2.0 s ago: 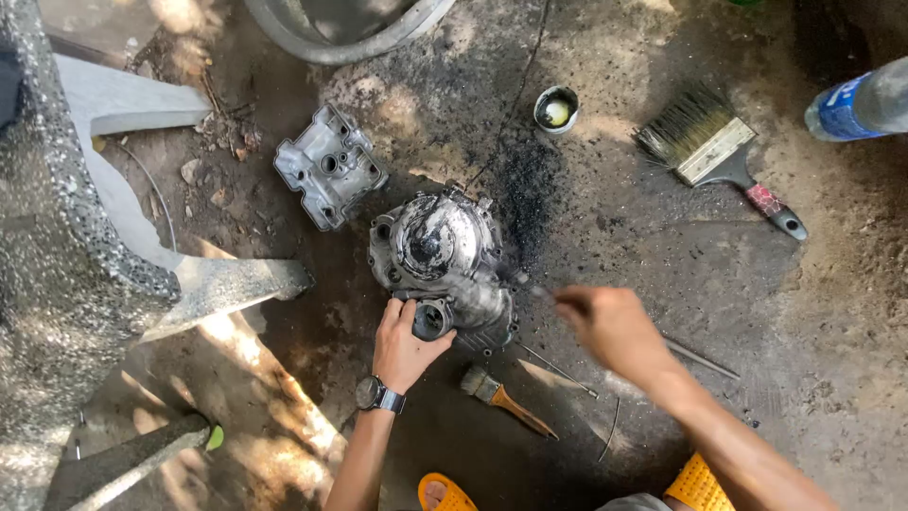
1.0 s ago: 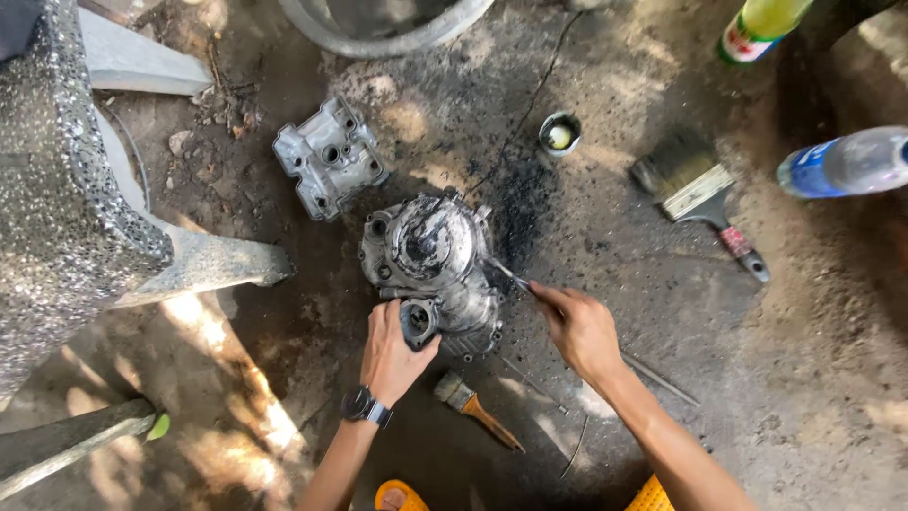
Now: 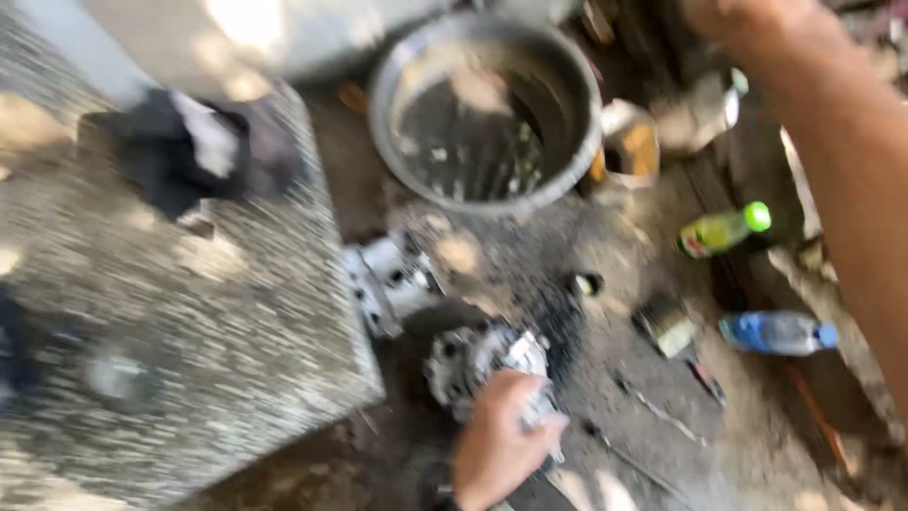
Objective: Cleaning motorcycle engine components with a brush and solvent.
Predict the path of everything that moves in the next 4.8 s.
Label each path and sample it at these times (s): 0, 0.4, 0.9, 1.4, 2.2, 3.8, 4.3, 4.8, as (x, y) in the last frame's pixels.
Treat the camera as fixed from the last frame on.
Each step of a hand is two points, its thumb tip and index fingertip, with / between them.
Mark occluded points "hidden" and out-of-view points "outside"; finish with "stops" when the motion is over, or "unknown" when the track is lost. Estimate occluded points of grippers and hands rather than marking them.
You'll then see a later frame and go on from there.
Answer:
metal tap lever with teal stripe: hidden outside outside outside (400, 12) hidden hidden hidden
left hand: (559, 422)/(539, 387) (549, 217)/(524, 201) (493, 37)/(470, 40) outside (460, 28)/(433, 12) (569, 132)/(554, 129) unknown

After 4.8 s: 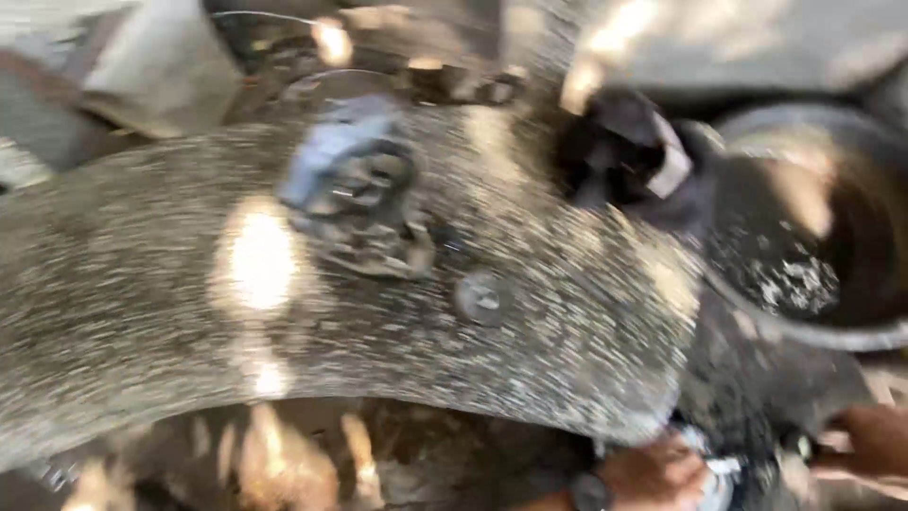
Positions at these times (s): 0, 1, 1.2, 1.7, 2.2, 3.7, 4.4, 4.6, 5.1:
long thin dark-handled scrubbing brush: hidden outside outside outside outside outside outside outside (683, 509)
right hand: (827, 441)/(833, 423) outside outside outside outside outside/(658, 460) (675, 501)/(653, 452) outside/(679, 486) (666, 495)/(642, 448)

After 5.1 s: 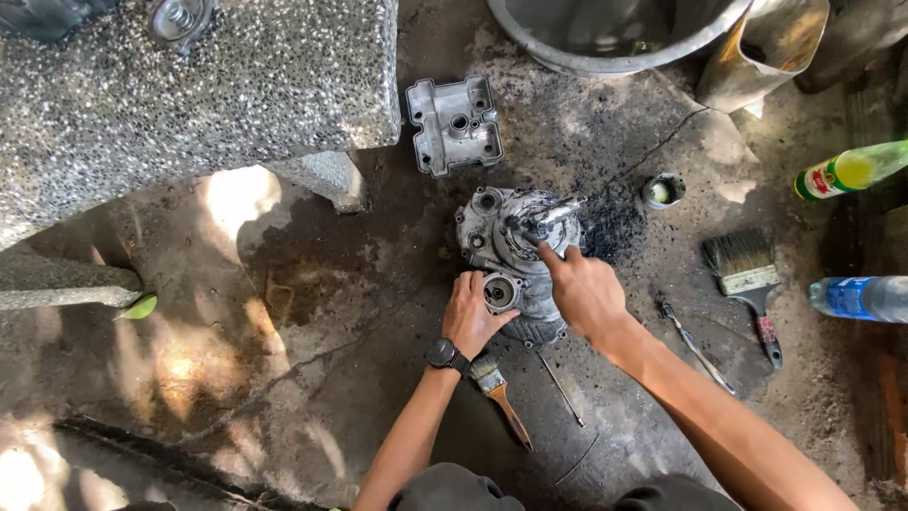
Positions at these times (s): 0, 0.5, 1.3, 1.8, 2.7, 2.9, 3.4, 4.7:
long thin dark-handled scrubbing brush: (575, 273) (564, 275) (590, 264) (632, 266) (611, 276) (612, 277) (615, 276) (612, 265)
right hand: (567, 278)/(545, 248) (555, 268)/(541, 244) (569, 264)/(563, 247) (612, 270)/(583, 255) (602, 286)/(574, 265) (606, 281)/(576, 262) (605, 277)/(583, 256) (613, 277)/(589, 253)

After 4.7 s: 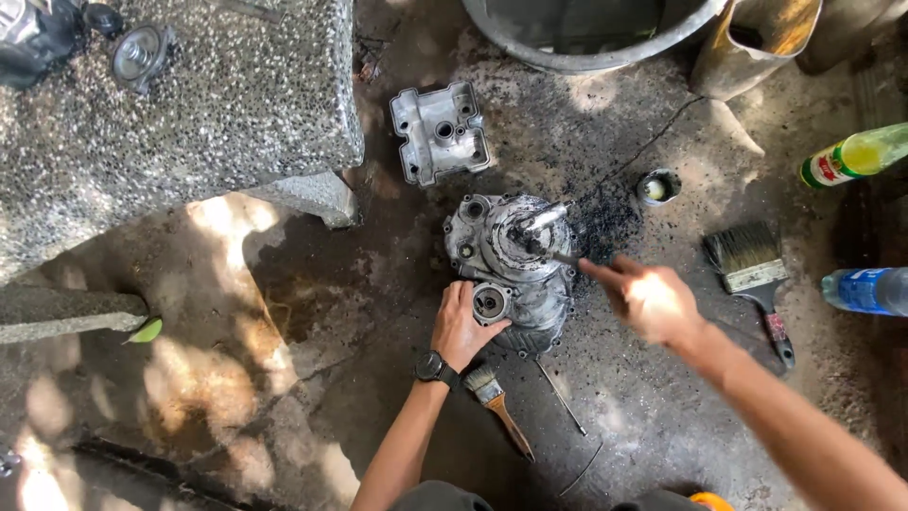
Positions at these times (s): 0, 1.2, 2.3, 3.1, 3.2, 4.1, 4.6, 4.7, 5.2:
long thin dark-handled scrubbing brush: (603, 273) (605, 262) (612, 282) (582, 299) (578, 299) (597, 296) (603, 300) (602, 286) (612, 303)
left hand: (503, 321)/(472, 283) (506, 320)/(474, 283) (504, 320)/(474, 284) (449, 354)/(424, 320) (470, 341)/(437, 297) (489, 327)/(468, 291) stops
right hand: (604, 285)/(580, 260) (591, 265)/(570, 244) (589, 270)/(578, 257) (565, 288)/(556, 269) (567, 293)/(557, 273) (570, 283)/(563, 267) (580, 283)/(573, 267) (581, 278)/(574, 262) (589, 282)/(577, 264)

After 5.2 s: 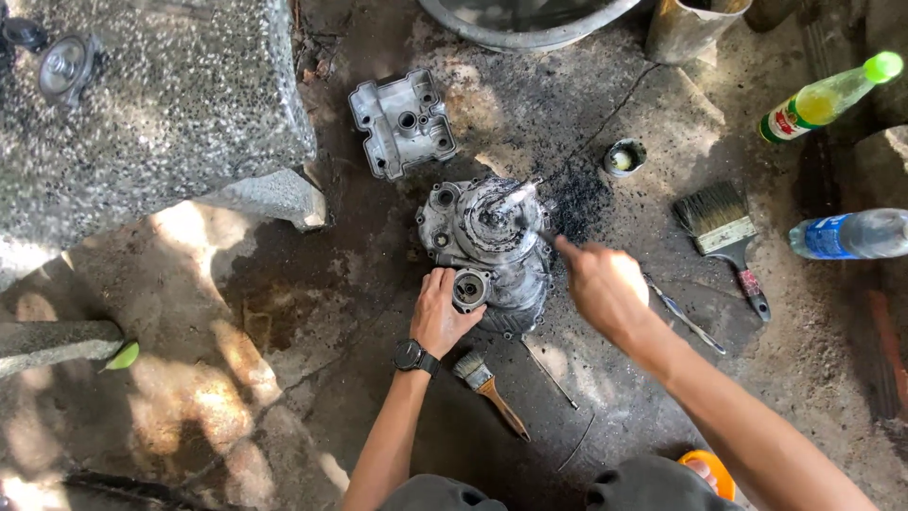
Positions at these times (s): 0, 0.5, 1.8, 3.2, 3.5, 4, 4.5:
long thin dark-handled scrubbing brush: (593, 270) (579, 271) (590, 272) (580, 254) (553, 213) (560, 199) (598, 168)
right hand: (569, 252)/(556, 235) (572, 259)/(557, 238) (563, 261)/(557, 248) (550, 252)/(532, 239) (527, 203)/(517, 201) (531, 190)/(534, 197) (554, 176)/(560, 182)

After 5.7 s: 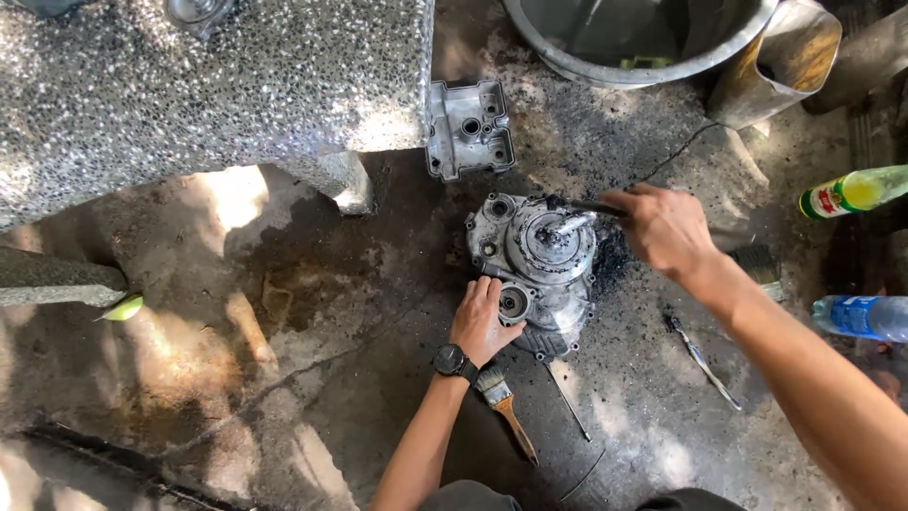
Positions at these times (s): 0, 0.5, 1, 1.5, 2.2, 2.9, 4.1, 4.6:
long thin dark-handled scrubbing brush: (638, 216) (648, 224) (654, 196) (648, 197) (624, 212) (661, 233) (616, 264) (607, 281)
right hand: (622, 213)/(604, 202) (608, 225)/(594, 219) (610, 206)/(596, 206) (601, 210)/(598, 211) (586, 212)/(584, 215) (627, 233)/(622, 230) (600, 266)/(582, 242) (600, 279)/(580, 253)

